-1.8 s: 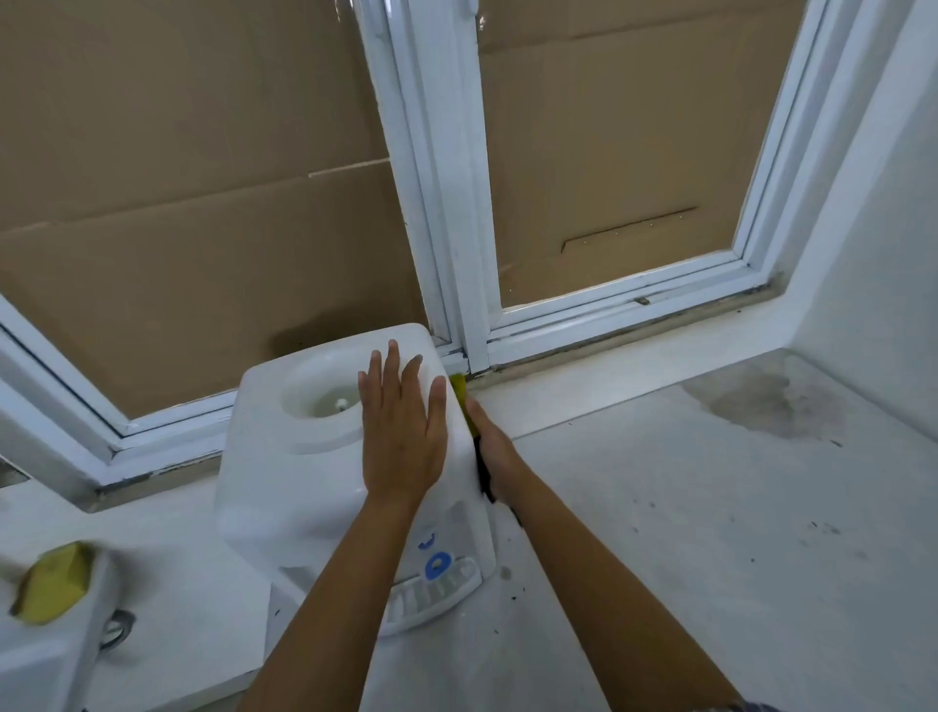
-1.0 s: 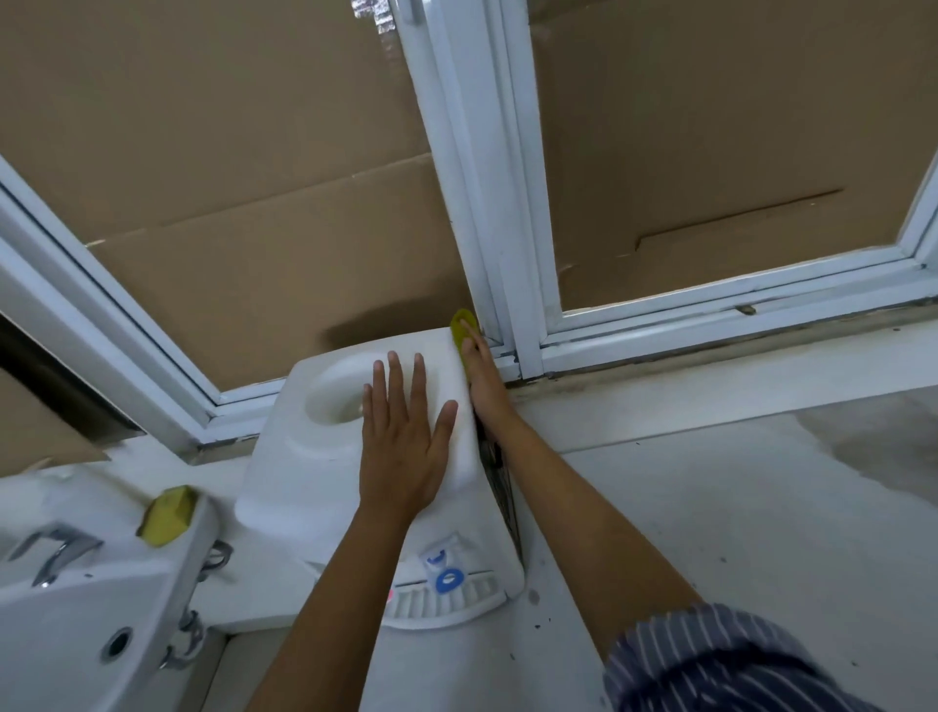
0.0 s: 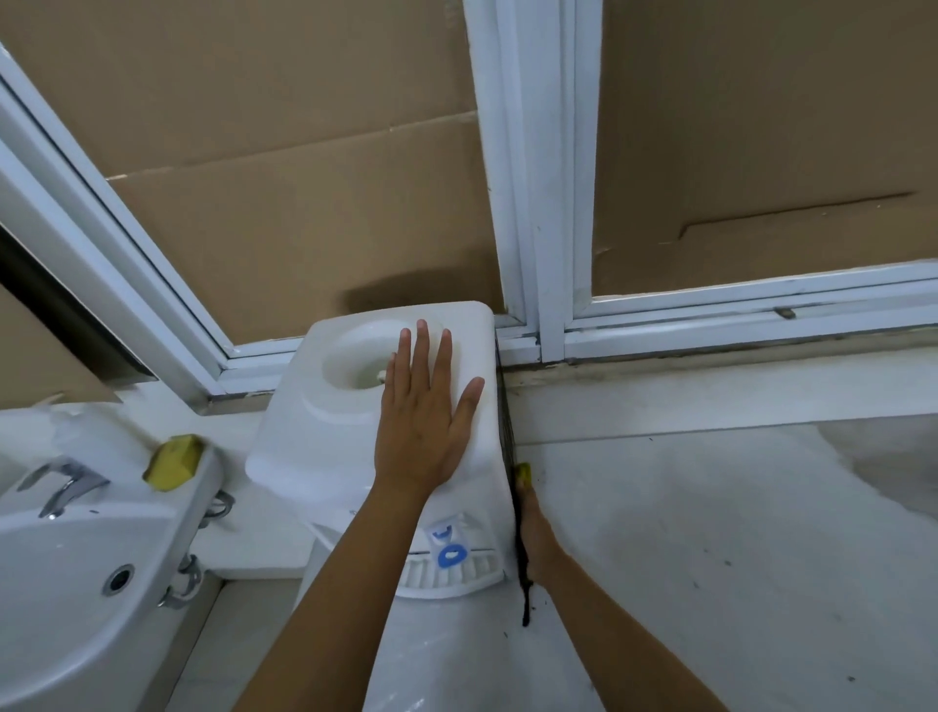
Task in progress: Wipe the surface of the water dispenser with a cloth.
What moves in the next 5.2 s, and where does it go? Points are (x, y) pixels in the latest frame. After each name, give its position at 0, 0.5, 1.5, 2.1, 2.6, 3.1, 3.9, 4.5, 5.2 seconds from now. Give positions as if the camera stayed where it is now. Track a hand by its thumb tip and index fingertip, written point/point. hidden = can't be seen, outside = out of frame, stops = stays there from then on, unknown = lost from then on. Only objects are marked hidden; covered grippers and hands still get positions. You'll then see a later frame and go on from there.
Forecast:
yellow cloth with black trim: (522, 479) (509, 419) (483, 681) outside (198, 519) (270, 385) (297, 351) (301, 351) (312, 323)
left hand: (472, 382)/(441, 329) (472, 381)/(440, 331) (291, 530)/(316, 499) (179, 678)/(243, 653) (161, 483)/(235, 487) (263, 388)/(286, 376) (300, 354)/(302, 332) (306, 357)/(315, 334) (313, 318)/(325, 313)
right hand: (516, 476)/(501, 481) (509, 441)/(510, 413) (476, 597)/(460, 609) (179, 686)/(210, 641) (223, 453)/(213, 446) (292, 434)/(294, 420) (300, 425)/(327, 380) stops

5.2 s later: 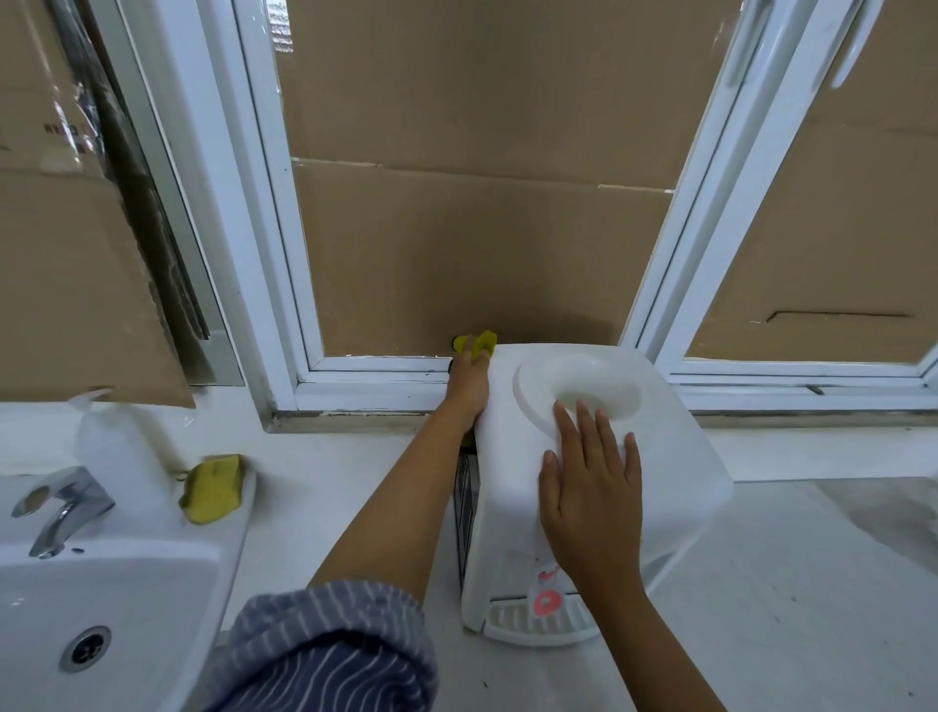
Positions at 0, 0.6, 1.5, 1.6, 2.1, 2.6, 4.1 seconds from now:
yellow cloth with black trim: (475, 346) (494, 347) (464, 437) (464, 445) (463, 470) (458, 515) (470, 383)
left hand: (494, 343)/(477, 338) (507, 356)/(510, 343) (481, 448)/(490, 438) (479, 458)/(483, 438) (474, 485)/(472, 467) (472, 518)/(491, 517) (480, 383)/(475, 364)
right hand: (553, 453)/(567, 411) (553, 450)/(567, 411) (555, 452)/(571, 412) (556, 453)/(570, 412) (554, 452)/(570, 411) (528, 457)/(564, 410) (511, 471)/(556, 413)

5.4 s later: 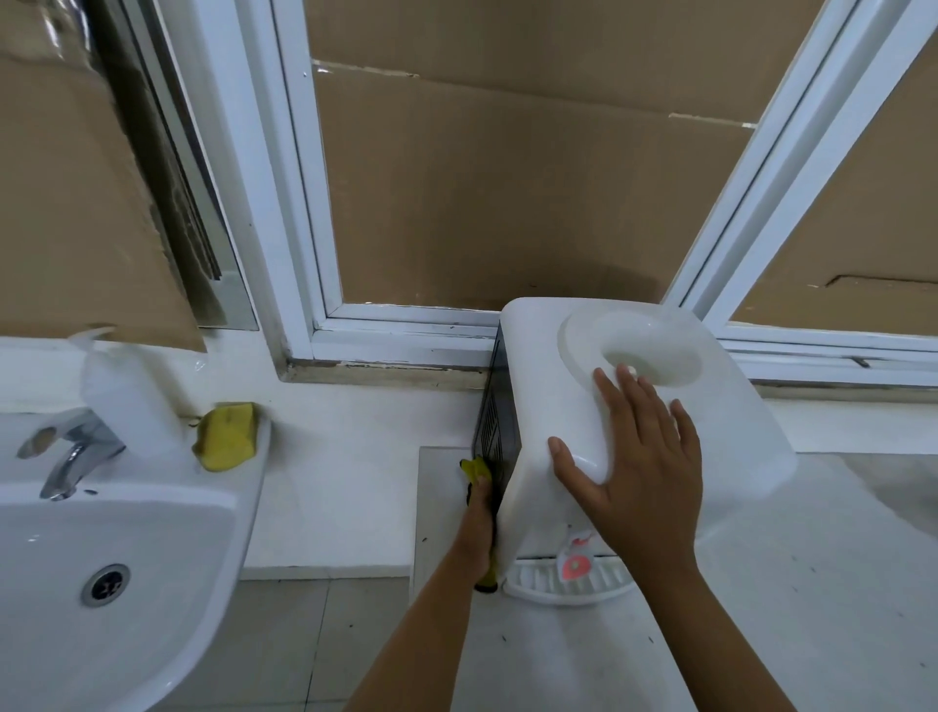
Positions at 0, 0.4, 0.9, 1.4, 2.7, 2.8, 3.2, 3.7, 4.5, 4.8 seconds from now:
yellow cloth with black trim: (475, 476) (497, 425) (536, 444) (486, 444) (518, 695) (547, 703) (667, 698) (774, 673) (887, 599) (917, 551)
left hand: (481, 462)/(518, 477) (508, 442)/(519, 428) (586, 455)/(571, 408) (502, 468)/(500, 440) (529, 626)/(536, 632) (544, 614)/(571, 647) (670, 632)/(678, 646) (753, 603)/(740, 604) (817, 512)/(841, 531) (824, 472)/(856, 504)
right hand: (557, 436)/(608, 378) (607, 421)/(610, 378) (613, 424)/(609, 379) (606, 425)/(609, 380) (661, 595)/(628, 577) (665, 639)/(638, 633) (729, 637)/(668, 660) (795, 655)/(762, 619) (930, 565)/(818, 544) outside/(857, 479)

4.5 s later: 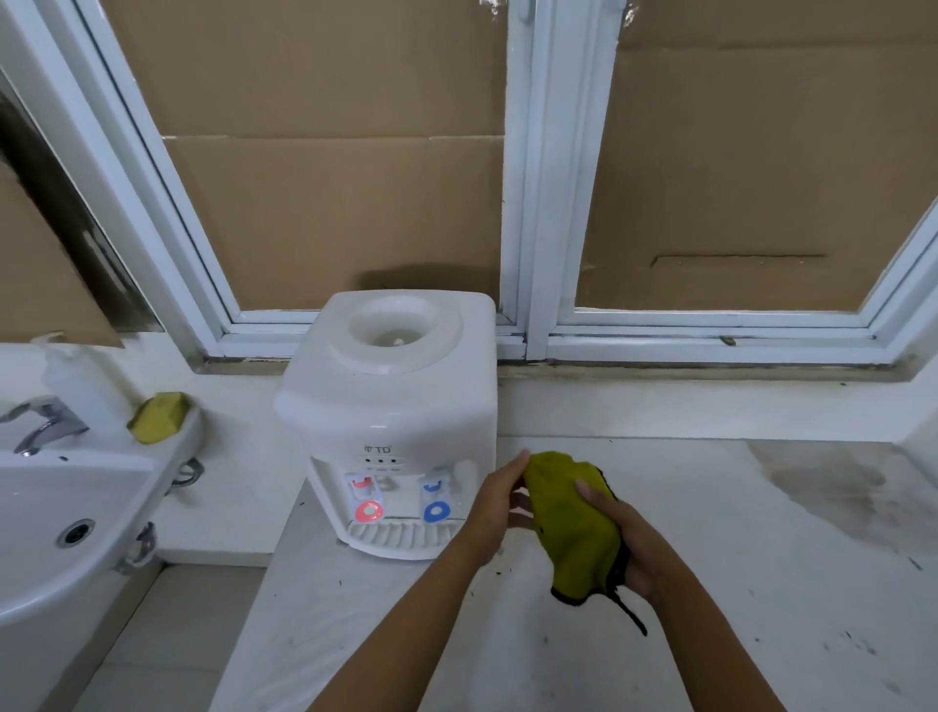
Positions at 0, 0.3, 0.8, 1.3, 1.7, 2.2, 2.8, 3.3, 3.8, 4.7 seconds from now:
yellow cloth with black trim: (575, 526) (543, 470) (375, 376) (387, 404) (456, 382) (376, 422) (304, 447) (352, 560) (510, 588) (553, 520)
left hand: (528, 452)/(555, 469) (468, 402)/(506, 431) (289, 414)/(295, 398) (251, 426)/(267, 405) (251, 416)/(268, 394) (233, 406)/(266, 396) (194, 400)/(265, 394) (321, 519)/(327, 550) (506, 562)/(511, 555) (537, 523)/(513, 477)
right hand: (573, 484)/(553, 486) (563, 406)/(531, 416) (370, 371)/(387, 383) (354, 416)/(325, 403) (466, 384)/(468, 366) (337, 407)/(363, 383) (303, 464)/(295, 415) (369, 500)/(369, 523) (522, 533)/(514, 533) (574, 501)/(583, 486)

